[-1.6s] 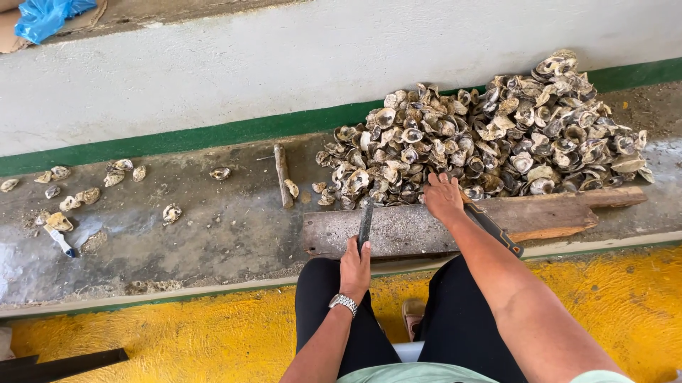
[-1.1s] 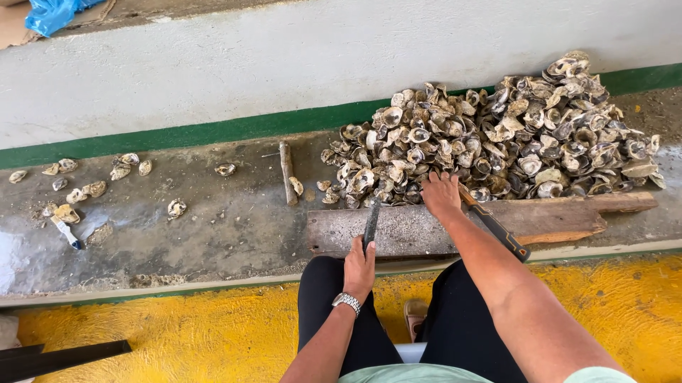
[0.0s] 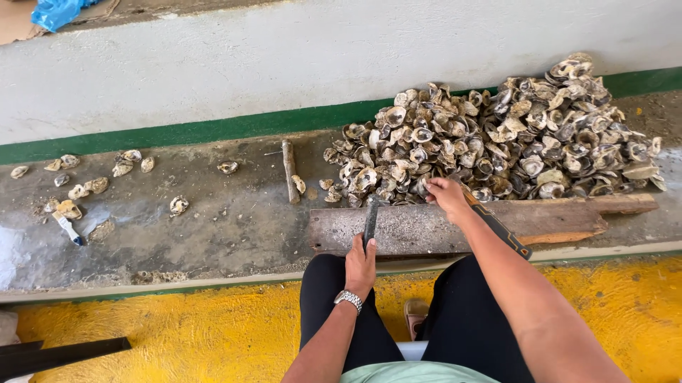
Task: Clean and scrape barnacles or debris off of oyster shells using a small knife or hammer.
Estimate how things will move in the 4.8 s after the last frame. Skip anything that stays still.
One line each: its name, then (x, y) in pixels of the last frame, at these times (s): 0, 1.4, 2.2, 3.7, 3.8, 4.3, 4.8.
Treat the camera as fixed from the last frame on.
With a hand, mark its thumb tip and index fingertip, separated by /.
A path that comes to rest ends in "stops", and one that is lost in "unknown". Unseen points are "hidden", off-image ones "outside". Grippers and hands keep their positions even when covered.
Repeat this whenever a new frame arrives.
dark flat metal knife tool: (371, 223) (382, 228) (380, 231) (391, 229) stops
hammer with black and orange handle: (491, 221) (496, 211) (446, 265) (447, 267) (448, 268) (447, 266) (434, 261)
small gray-white oyster shell: (427, 185) (404, 236) stops
left hand: (373, 237)/(368, 238) (379, 247)/(370, 240) stops
right hand: (427, 185)/(423, 184) (493, 229)/(494, 230) (454, 279)/(445, 288) (451, 291)/(447, 299) (452, 292)/(447, 298) (452, 292)/(445, 294) (446, 290)/(436, 286)

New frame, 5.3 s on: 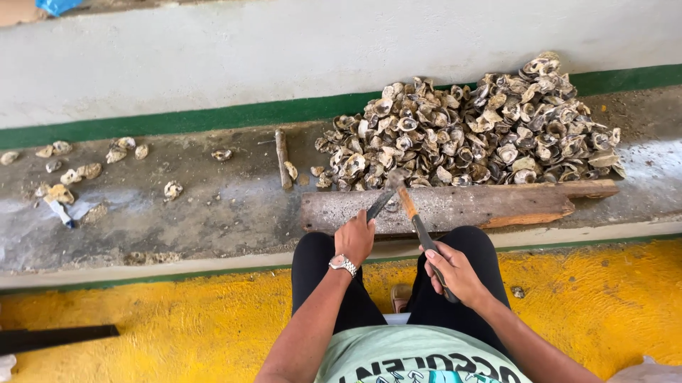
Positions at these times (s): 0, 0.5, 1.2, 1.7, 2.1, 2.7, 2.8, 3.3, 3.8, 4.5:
hammer with black and orange handle: (420, 228) (418, 229) (421, 228) (420, 229) (418, 229) (420, 230) (420, 229) (418, 230) (422, 232) (474, 196)
small gray-white oyster shell: (392, 207) (392, 207) (392, 207) (392, 207) (392, 207) (392, 207) (392, 207) (392, 207) (392, 207) (400, 190)
right hand: (428, 253)/(419, 253) (428, 250)/(418, 252) (429, 253)/(420, 248) (427, 252)/(419, 250) (427, 253)/(417, 246) (429, 251)/(419, 247) (427, 251)/(419, 251) (427, 249)/(418, 249) (431, 253)/(420, 247) (473, 209)/(481, 206)

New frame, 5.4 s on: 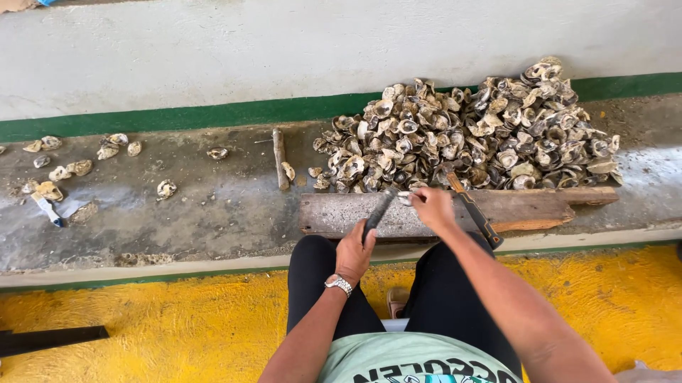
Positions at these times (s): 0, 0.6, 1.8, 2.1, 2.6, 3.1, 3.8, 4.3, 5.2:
small gray-white oyster shell: (406, 198) (410, 194) (434, 190) (263, 138) (183, 152) (93, 167) stops
right hand: (410, 201)/(412, 205) (417, 196)/(419, 197) (435, 192)/(443, 195) (339, 145)/(337, 138) (438, 197)/(434, 194) (434, 201)/(430, 199) (425, 186)/(428, 186) (433, 174)/(435, 173) (420, 181)/(419, 178)

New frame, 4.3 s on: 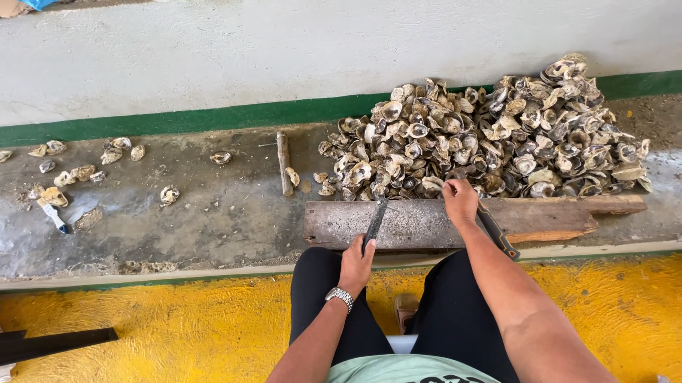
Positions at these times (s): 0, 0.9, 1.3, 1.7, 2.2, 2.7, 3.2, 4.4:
hammer with black and orange handle: (489, 221) (489, 221) (489, 221) (489, 221) (489, 221) (489, 204) (457, 275) (428, 272)
gray-brown oyster shell: hidden hidden (447, 192) (416, 212) (401, 217) stops
right hand: (446, 184)/(448, 182) (432, 189)/(431, 187) (440, 191)/(442, 189) (421, 207)/(423, 201) (457, 213)/(455, 207) (490, 222)/(502, 214) (462, 281)/(452, 285) (428, 280)/(418, 283)

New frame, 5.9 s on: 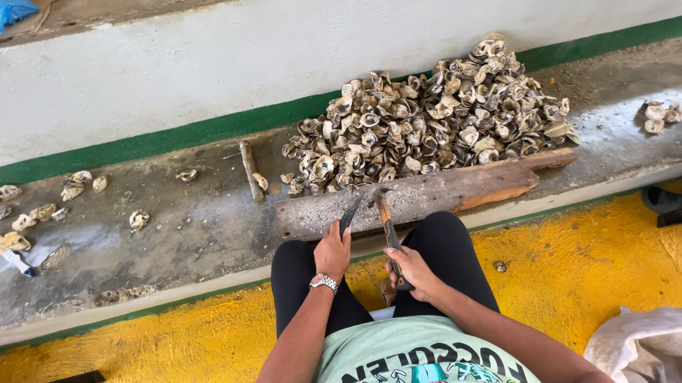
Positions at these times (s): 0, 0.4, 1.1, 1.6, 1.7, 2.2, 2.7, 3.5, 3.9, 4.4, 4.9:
hammer with black and orange handle: (390, 234) (395, 226) stops
right hand: (390, 250)/(387, 255) (393, 252)/(392, 257) (406, 250)/(405, 235) (404, 249)/(403, 230) (403, 247)/(403, 227) (401, 248)/(401, 230) (403, 249)/(401, 233) (402, 249)/(400, 237) (402, 252)/(402, 232) (403, 250)/(401, 235) (401, 252)/(399, 238)

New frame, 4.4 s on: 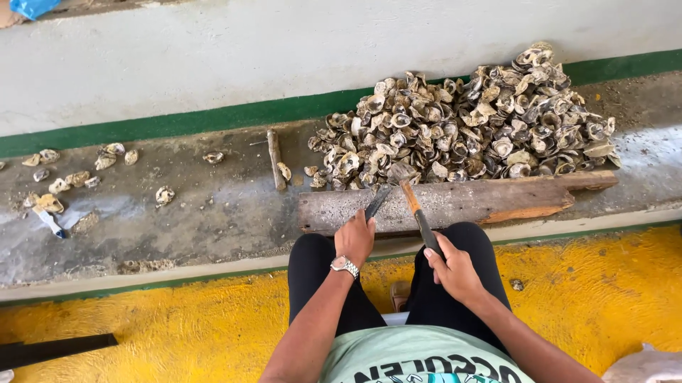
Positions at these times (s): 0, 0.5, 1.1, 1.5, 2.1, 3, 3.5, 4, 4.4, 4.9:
dark flat metal knife tool: (375, 204) (374, 207) (370, 210) (374, 210) (380, 225) (377, 215) (359, 204) (364, 208) (368, 211) (370, 213)
hammer with black and orange handle: (422, 222) (420, 226) (464, 182) (464, 185) (469, 195) stops
gray-brown oyster shell: (388, 200) (388, 200) (388, 200) (392, 191) (405, 212) (406, 197) (408, 192) (418, 195) (429, 178) (102, 159)
left hand: (372, 220)/(361, 217) (372, 220)/(362, 220) (370, 224)/(359, 221) (372, 225)/(362, 217) (373, 238)/(368, 223) (375, 231)/(367, 220) (362, 219)/(353, 214) (365, 222)/(353, 214) stops
right hand: (426, 254)/(425, 238) (424, 255)/(423, 241) (466, 206)/(474, 193) (465, 205)/(477, 202) (404, 203)/(406, 200) (409, 197)/(415, 198) (417, 190)/(421, 189) (426, 202)/(430, 202) (432, 177)/(435, 174) (346, 174)/(346, 174)

